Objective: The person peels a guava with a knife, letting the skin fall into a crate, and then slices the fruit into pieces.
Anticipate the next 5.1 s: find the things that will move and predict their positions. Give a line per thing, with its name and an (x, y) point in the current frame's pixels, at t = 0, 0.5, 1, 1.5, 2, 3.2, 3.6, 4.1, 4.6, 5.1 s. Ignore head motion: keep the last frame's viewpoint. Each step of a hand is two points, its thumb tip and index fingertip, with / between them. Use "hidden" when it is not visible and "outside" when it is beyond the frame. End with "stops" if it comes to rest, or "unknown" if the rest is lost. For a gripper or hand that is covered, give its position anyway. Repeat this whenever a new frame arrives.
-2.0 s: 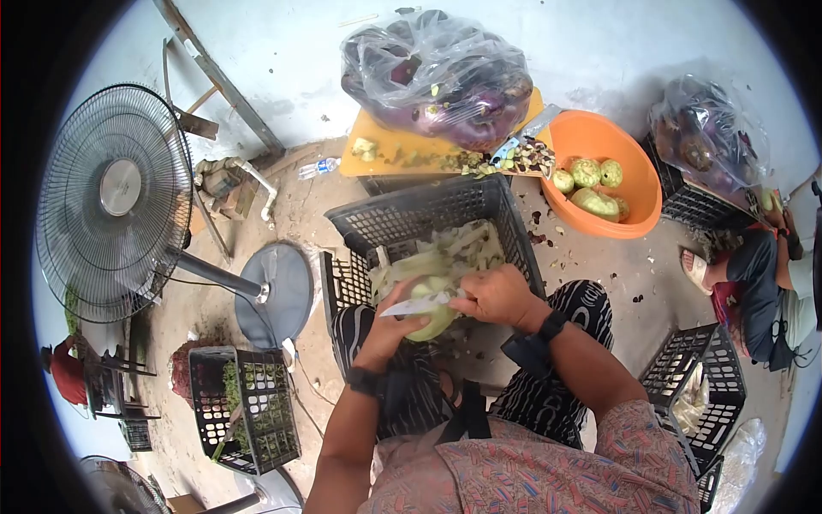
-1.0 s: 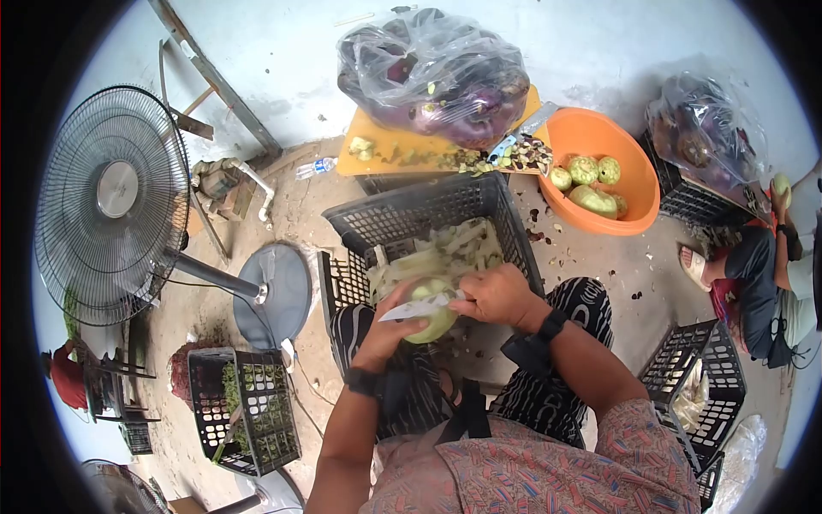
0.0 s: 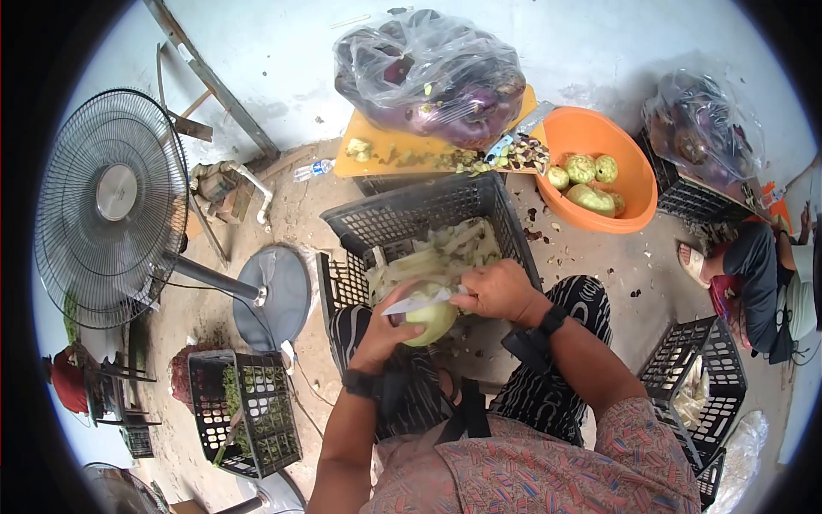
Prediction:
left hand: (424, 330)/(420, 282) (433, 333)/(427, 284) (434, 337)/(429, 288) (426, 325)/(408, 277) (410, 284)/(400, 246) (335, 247)/(376, 231) (358, 243)/(401, 233) (354, 246)/(394, 235) (356, 248)/(388, 240) (355, 246)/(384, 237)
right hand: (453, 302)/(477, 291) (451, 304)/(475, 292) (450, 306)/(472, 294) (457, 262)/(470, 274) (452, 263)/(466, 279) (411, 274)/(409, 248) (423, 264)/(441, 259) (419, 266)/(439, 260) (417, 272)/(438, 266) (420, 267)/(445, 264)

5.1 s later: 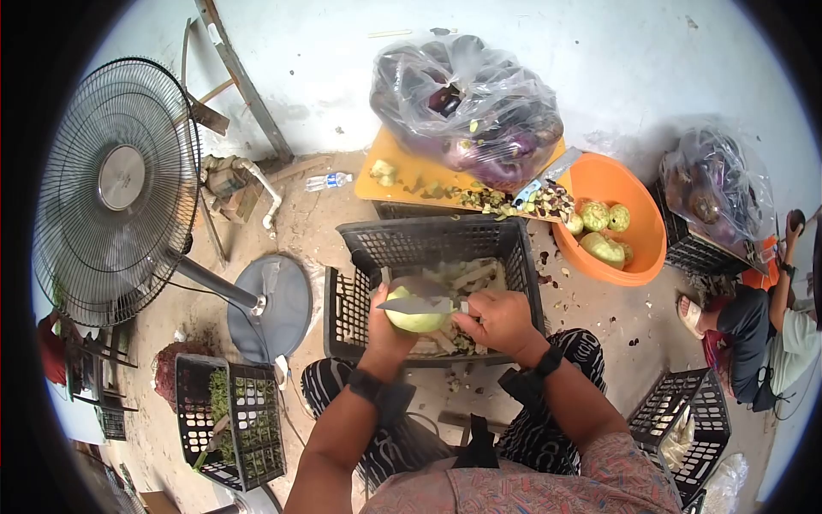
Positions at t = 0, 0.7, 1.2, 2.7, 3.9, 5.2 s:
left hand: (381, 283)/(412, 277) (384, 285)/(412, 279) (389, 282)/(409, 277) (392, 297)/(401, 273) (397, 295)/(397, 273) (405, 303)/(399, 269)

